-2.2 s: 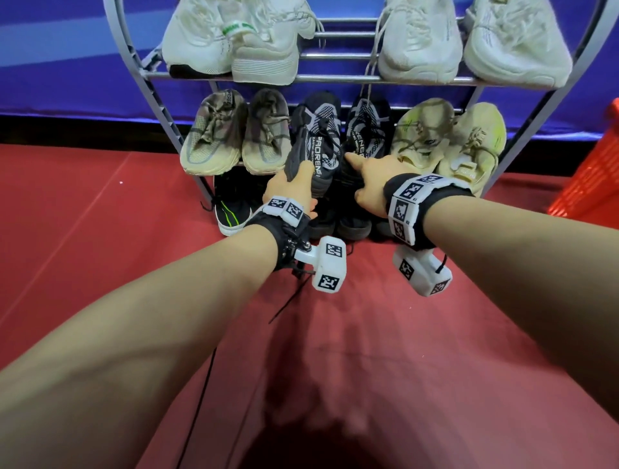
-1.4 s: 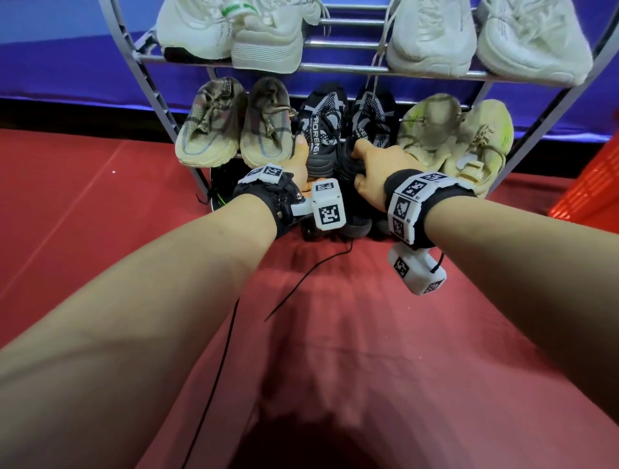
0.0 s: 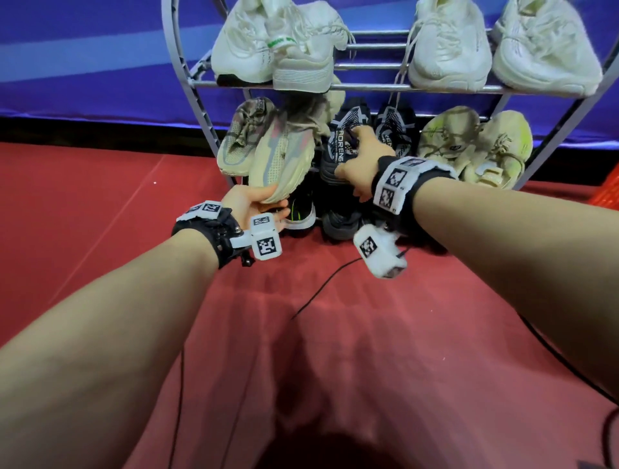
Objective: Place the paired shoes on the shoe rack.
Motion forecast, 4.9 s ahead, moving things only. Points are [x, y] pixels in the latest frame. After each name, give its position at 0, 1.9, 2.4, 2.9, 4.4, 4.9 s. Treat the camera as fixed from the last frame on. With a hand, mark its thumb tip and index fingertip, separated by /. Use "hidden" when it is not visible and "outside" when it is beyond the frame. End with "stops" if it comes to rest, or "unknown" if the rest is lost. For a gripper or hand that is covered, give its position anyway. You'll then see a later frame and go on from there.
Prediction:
beige sneaker with pink and grey stripes: [244, 133] [288, 172] [269, 213] [297, 176] [251, 181] [247, 168]
beige sneaker with pink and grey stripes: [288, 147] [323, 234] [329, 194] [321, 139] [271, 161] [277, 145]
left hand: [278, 191]/[285, 197] [234, 228]/[237, 230] [262, 252]/[278, 240] [259, 156]/[268, 163] [273, 188]/[290, 207] [240, 179]/[254, 184]
right hand: [336, 165]/[352, 134] [373, 189]/[363, 192] [386, 164]/[371, 166] [367, 142]/[371, 139] [292, 172]/[291, 182] [303, 160]/[294, 180]

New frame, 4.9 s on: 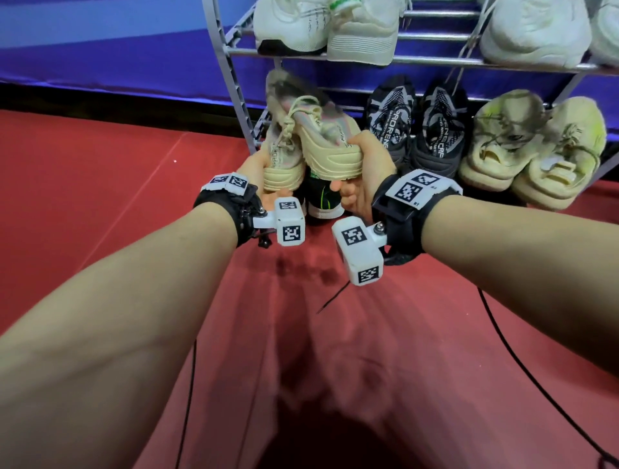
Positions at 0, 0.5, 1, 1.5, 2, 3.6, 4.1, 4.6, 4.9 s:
beige sneaker with pink and grey stripes: [282, 150] [280, 126] [284, 117] stops
beige sneaker with pink and grey stripes: [317, 126] [331, 135] [330, 120] [341, 119] stops
white sneaker with round tongue logo: [534, 31] [534, 31] [534, 31] [534, 31] [534, 31] outside outside outside outside
plain white sneaker: [605, 34] [605, 34] [605, 34] [605, 34] [605, 34] [605, 34] outside outside outside
left hand: [273, 162]/[288, 169] [274, 150]/[278, 168] [278, 134]/[285, 157] [356, 170]/[351, 204] [379, 137]/[385, 161] [512, 37]/[507, 51] [511, 49]/[505, 37] outside/[533, 10] outside/[533, 5]
right hand: [348, 144]/[336, 167] [331, 151]/[319, 182] [327, 134]/[317, 163] [355, 180]/[350, 202] [428, 152]/[423, 163] [572, 47]/[569, 55] outside outside/[618, 31] [580, 11]/[568, 16]

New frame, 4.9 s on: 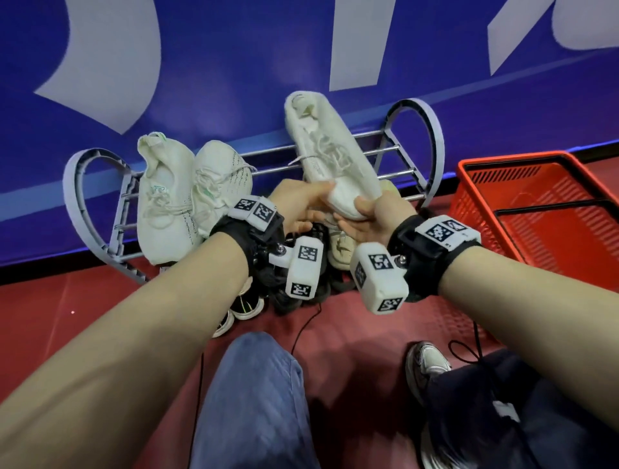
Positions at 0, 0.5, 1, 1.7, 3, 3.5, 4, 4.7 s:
white sneaker with round tongue logo: [314, 179] [339, 172] [361, 174] [374, 177] [361, 151] [348, 144] [313, 163] [329, 195]
plain white sneaker: [332, 155] [296, 181] [313, 188] [312, 215] [342, 204] [346, 189] [350, 189] [358, 177]
left hand: [332, 183]/[329, 197] [292, 218]/[287, 214] [314, 224]/[312, 224] [311, 193]/[351, 155] [317, 169]/[339, 160] [325, 165]/[327, 160] [334, 185]/[323, 191] [311, 197]/[298, 192]
right hand: [352, 206]/[348, 209] [346, 217]/[349, 231] [397, 217]/[393, 222] [341, 223]/[352, 230] [382, 190]/[383, 190] [380, 182]/[374, 174] [379, 184]/[375, 179] [392, 184]/[395, 181]

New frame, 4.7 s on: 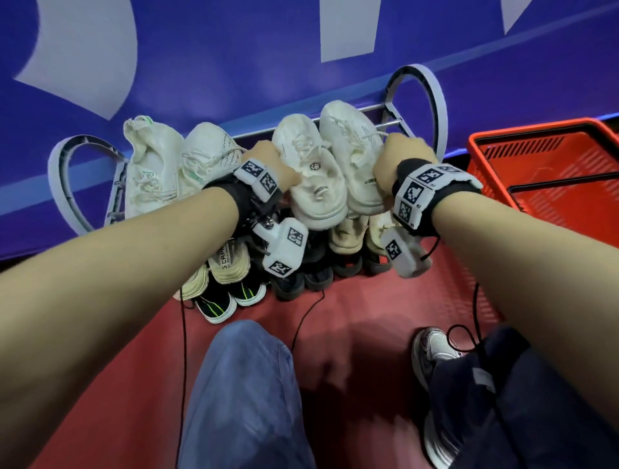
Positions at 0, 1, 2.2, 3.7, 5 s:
white sneaker with round tongue logo: [309, 171] [265, 167] stops
plain white sneaker: [353, 155] [375, 147] stops
white sneaker with green accents: [154, 166] [154, 166] [154, 166] [258, 153] [203, 183]
white sneaker with green accents: [210, 157] [210, 157] [191, 185] [169, 175] [180, 192]
left hand: [302, 178]/[288, 173] [206, 173]/[211, 168] [193, 195]/[188, 210] [149, 211]/[150, 218] [161, 226]/[141, 171]
right hand: [389, 160]/[393, 157] [259, 186]/[265, 190] [209, 225]/[209, 200] [294, 151]/[294, 155] [245, 166]/[221, 160]

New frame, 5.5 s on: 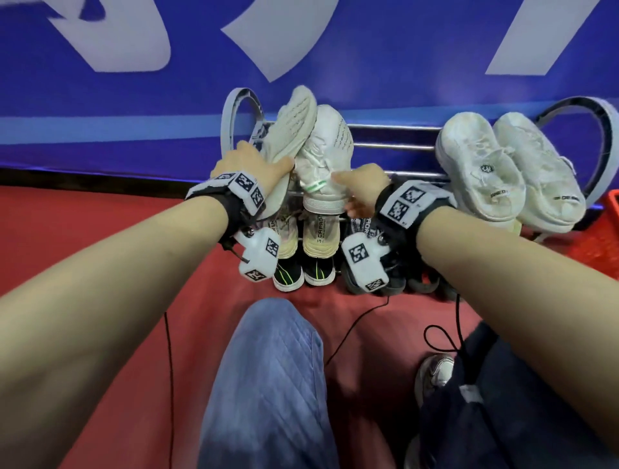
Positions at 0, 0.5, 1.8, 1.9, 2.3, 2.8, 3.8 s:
white sneaker with round tongue logo: [481, 166] [481, 166] [481, 166] [481, 166] [477, 154] [483, 151] [483, 156]
white sneaker with green accents: [285, 140] [282, 147] [271, 141] [275, 135] [269, 149] stops
white sneaker with green accents: [325, 158] [337, 156] [318, 153] [320, 153] [320, 147] stops
left hand: [293, 159]/[250, 160] [301, 156]/[253, 148] [287, 172]/[271, 146] [291, 161]/[287, 134] [342, 215]/[352, 176] [337, 213]/[344, 179] [371, 226]/[368, 180]
right hand: [335, 180]/[342, 189] [365, 186]/[357, 189] [333, 174]/[329, 185] [337, 170]/[334, 186] [425, 186]/[428, 175] [447, 197]/[450, 171] [382, 228]/[385, 179]

